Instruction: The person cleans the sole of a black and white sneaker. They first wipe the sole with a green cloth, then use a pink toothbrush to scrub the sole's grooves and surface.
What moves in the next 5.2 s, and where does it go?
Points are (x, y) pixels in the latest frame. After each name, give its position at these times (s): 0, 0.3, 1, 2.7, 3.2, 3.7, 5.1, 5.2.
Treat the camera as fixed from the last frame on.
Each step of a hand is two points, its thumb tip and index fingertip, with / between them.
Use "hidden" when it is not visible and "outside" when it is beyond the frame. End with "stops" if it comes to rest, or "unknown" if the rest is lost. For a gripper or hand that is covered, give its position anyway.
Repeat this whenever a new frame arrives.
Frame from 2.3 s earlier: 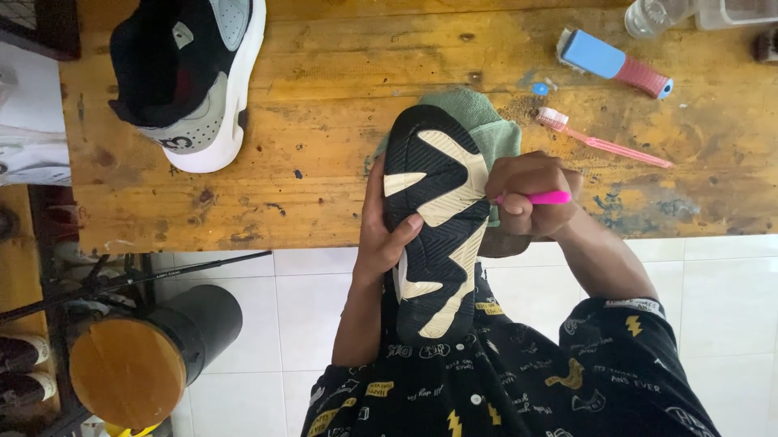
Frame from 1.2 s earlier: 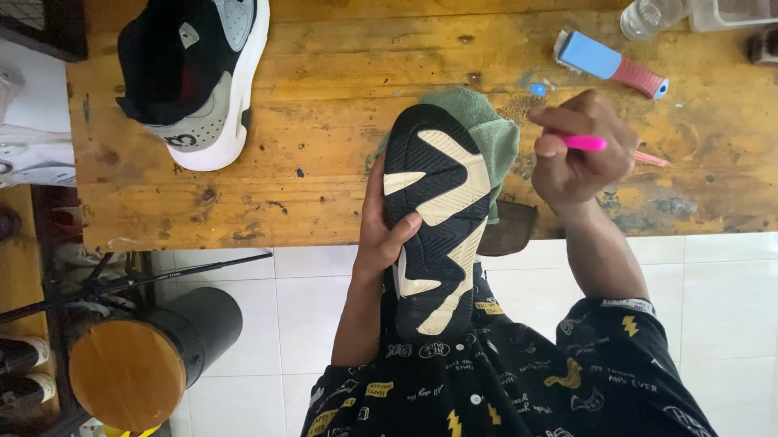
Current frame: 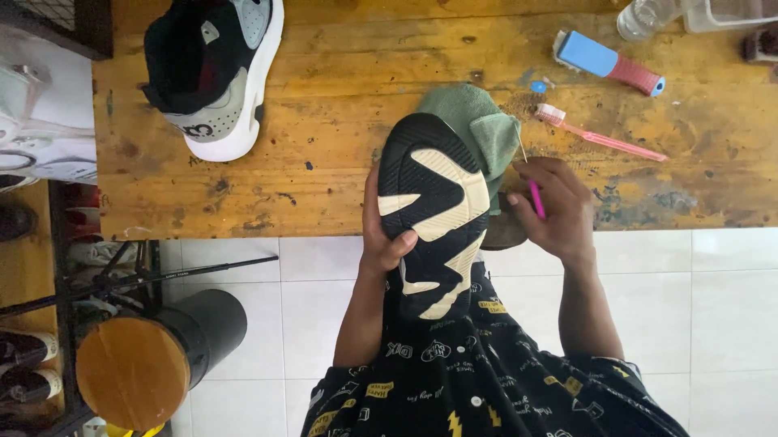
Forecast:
black sneaker with black and cream zigzag sole: (434, 218) (436, 220) (444, 221) (453, 217) (455, 213) (457, 214) stops
metal pick with bright pink handle: (532, 188) (522, 180) (518, 179) (518, 165) stops
light pink toothbrush: (599, 138) (599, 138) (599, 138) outside hidden hidden hidden hidden
left hand: (412, 233)/(378, 155) (412, 235)/(380, 156) (425, 242)/(395, 158) (437, 219)/(415, 148) (440, 216)/(411, 140) (443, 216)/(418, 144) stops
right hand: (509, 191)/(517, 166) (505, 187)/(513, 164) (503, 186)/(510, 168) outside unknown

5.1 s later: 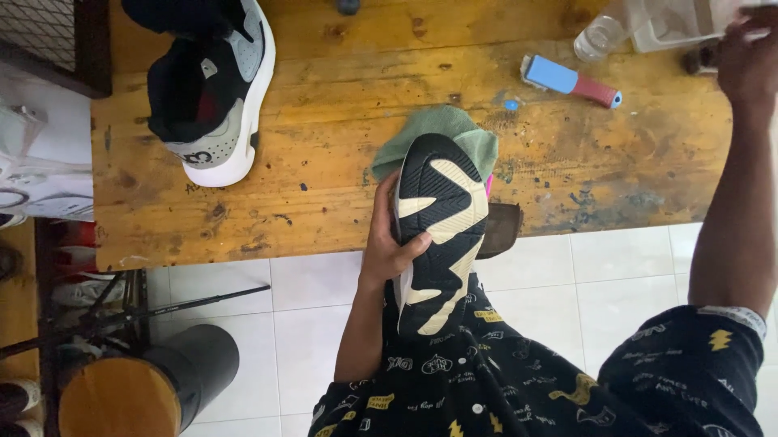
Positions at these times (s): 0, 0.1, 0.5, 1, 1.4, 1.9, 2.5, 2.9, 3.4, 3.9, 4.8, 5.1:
light pink toothbrush: hidden hidden (728, 32) (728, 37) (750, 52) (535, 182) (512, 185) (513, 192) (503, 200) (504, 204) (503, 204) (507, 197)
right hand: (735, 29)/(729, 21) (742, 25)/(741, 15) (723, 55)/(712, 33) (722, 19)/(714, 42) (747, 42)/(748, 33) (536, 184)/(534, 184) (511, 194)/(495, 194) (508, 202)/(494, 198) (501, 205)/(489, 203) (505, 201)/(493, 203) (498, 209)/(487, 204) (504, 207)/(491, 205)

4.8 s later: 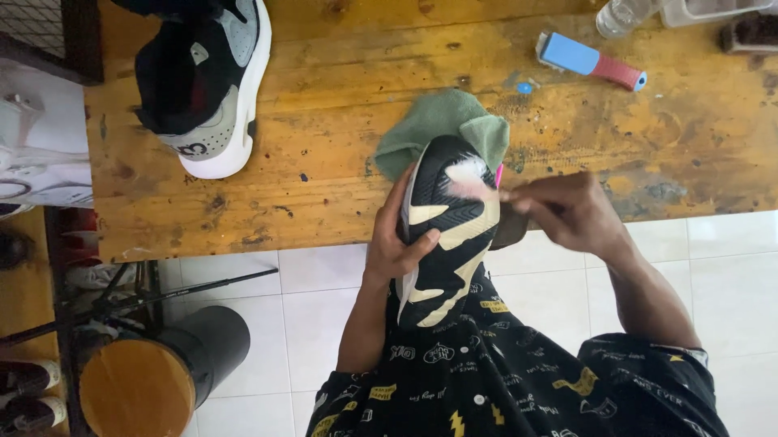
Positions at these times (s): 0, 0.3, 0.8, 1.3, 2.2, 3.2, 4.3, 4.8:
light pink toothbrush: (515, 198) (520, 190) (527, 194) (531, 206) (512, 199) (514, 189) (511, 196) (514, 207)
right hand: (510, 203)/(499, 198) (516, 200)/(503, 197) (522, 207)/(508, 205) (527, 202)/(515, 203) (509, 194)/(497, 192) (513, 179)/(503, 180) (504, 202)/(493, 196) (508, 198)/(500, 197)

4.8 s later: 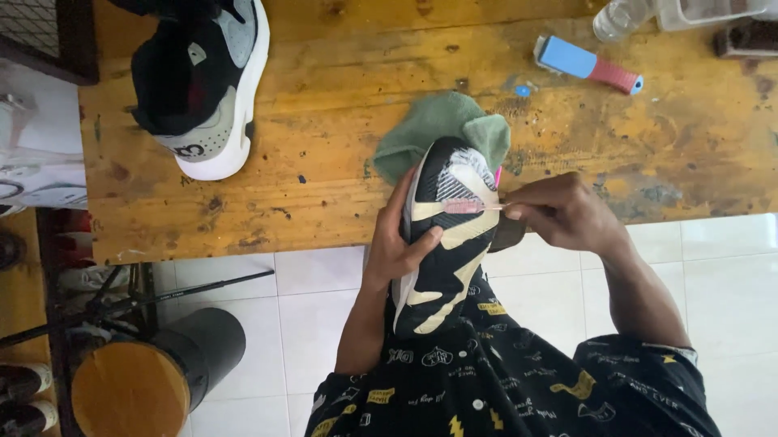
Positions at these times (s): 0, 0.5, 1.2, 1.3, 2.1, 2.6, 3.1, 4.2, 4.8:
light pink toothbrush: (513, 208) (525, 177) (530, 178) (528, 194) (507, 188) (517, 149) (513, 150) (517, 155) (527, 157)
left hand: (437, 226)/(412, 159) (439, 227)/(416, 160) (437, 227)/(415, 160) (436, 228)/(413, 160) (424, 235)/(412, 177) (429, 233)/(418, 179) (428, 231)/(419, 180) (420, 224)/(410, 177) (415, 219)/(399, 171)
right hand: (506, 199)/(498, 198) (519, 182)/(508, 190) (520, 185)/(512, 192) (517, 187)/(508, 194) (489, 205)/(509, 188) (489, 196)/(506, 170) (489, 195)/(500, 169) (504, 199)/(505, 171) (503, 195)/(520, 180)

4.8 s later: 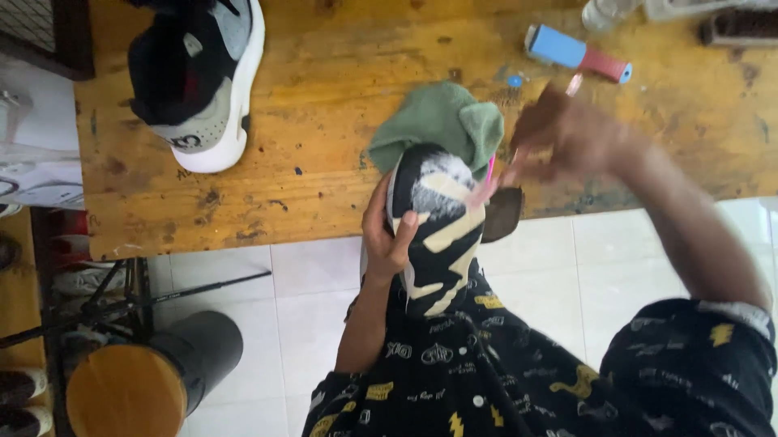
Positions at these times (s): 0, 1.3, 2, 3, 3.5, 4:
light pink toothbrush: (518, 152) (485, 165) (506, 152) (499, 151) (498, 145) (497, 139)
left hand: (411, 213)/(394, 166) (416, 220)/(410, 173) (419, 215)/(412, 172) (421, 215)/(415, 171) stops
right hand: (495, 188)/(512, 174) (461, 175)/(468, 173) (489, 180)/(506, 167) (485, 184)/(507, 171) (479, 177)/(508, 163) (474, 174)/(500, 162)

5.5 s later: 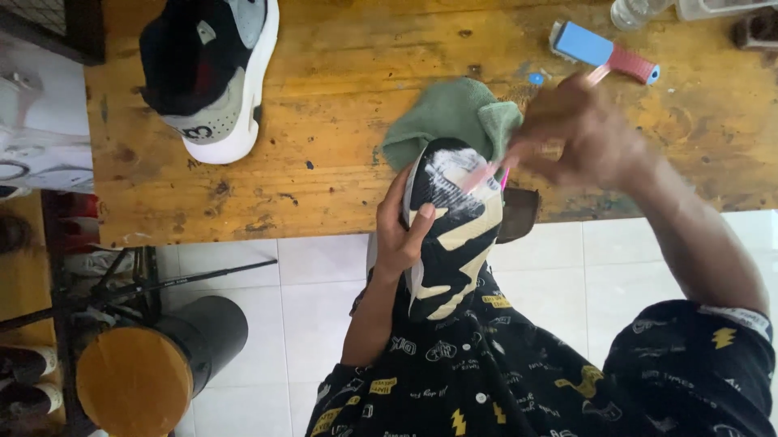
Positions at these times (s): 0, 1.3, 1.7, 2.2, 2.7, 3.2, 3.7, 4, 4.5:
light pink toothbrush: (530, 136) (508, 132) (513, 130) (523, 119) (538, 142) (529, 165) (515, 176) (541, 166) (529, 186)
left hand: (429, 210)/(422, 166) (431, 218)/(424, 171) (428, 213)/(417, 165) (429, 213)/(423, 168) (429, 209)/(422, 167) (420, 203)/(405, 161) (405, 199)/(402, 158) (396, 195)/(402, 157) (394, 188)/(412, 161)
right hand: (497, 160)/(500, 164) (480, 161)/(490, 153) (488, 164)/(491, 161) (494, 143)/(491, 152) (510, 172)/(514, 164) (503, 186)/(513, 181) (477, 195)/(494, 192) (500, 181)/(513, 179) (484, 198)/(502, 201)

